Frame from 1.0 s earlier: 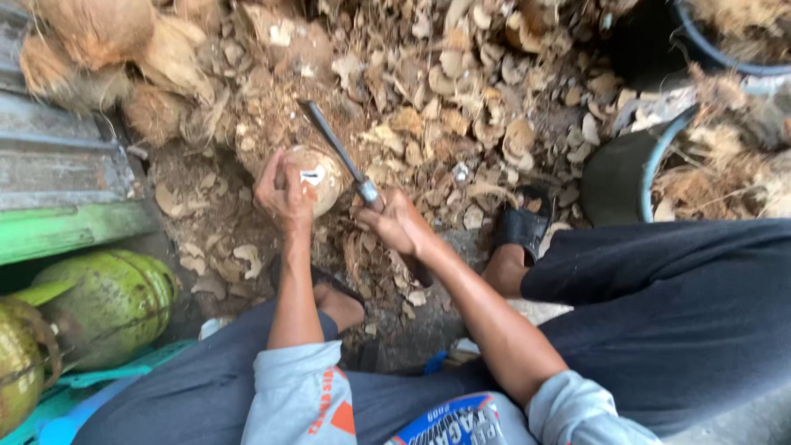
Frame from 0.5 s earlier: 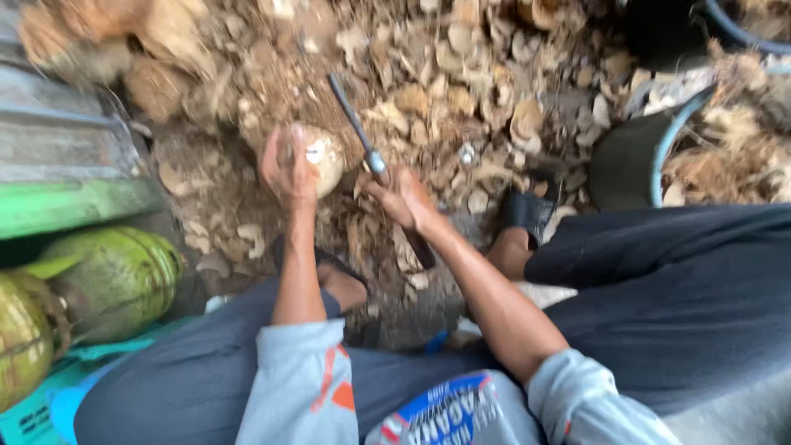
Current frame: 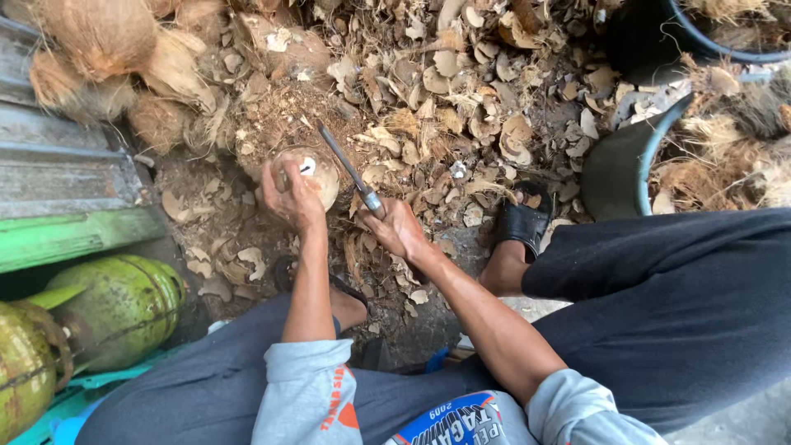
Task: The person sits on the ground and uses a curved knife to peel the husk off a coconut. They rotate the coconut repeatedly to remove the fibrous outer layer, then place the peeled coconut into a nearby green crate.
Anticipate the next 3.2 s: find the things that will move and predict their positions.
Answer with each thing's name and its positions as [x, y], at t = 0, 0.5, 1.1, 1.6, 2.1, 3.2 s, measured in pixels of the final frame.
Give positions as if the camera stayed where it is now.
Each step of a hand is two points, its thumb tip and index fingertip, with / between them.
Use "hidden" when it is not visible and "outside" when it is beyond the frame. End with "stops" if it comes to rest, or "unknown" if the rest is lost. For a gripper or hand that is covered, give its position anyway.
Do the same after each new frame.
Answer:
left hand: [287, 154]/[269, 153] [294, 159]/[274, 155] [305, 162]/[282, 151] [300, 161]/[277, 148] [295, 156]/[279, 153] [301, 167]/[280, 152]

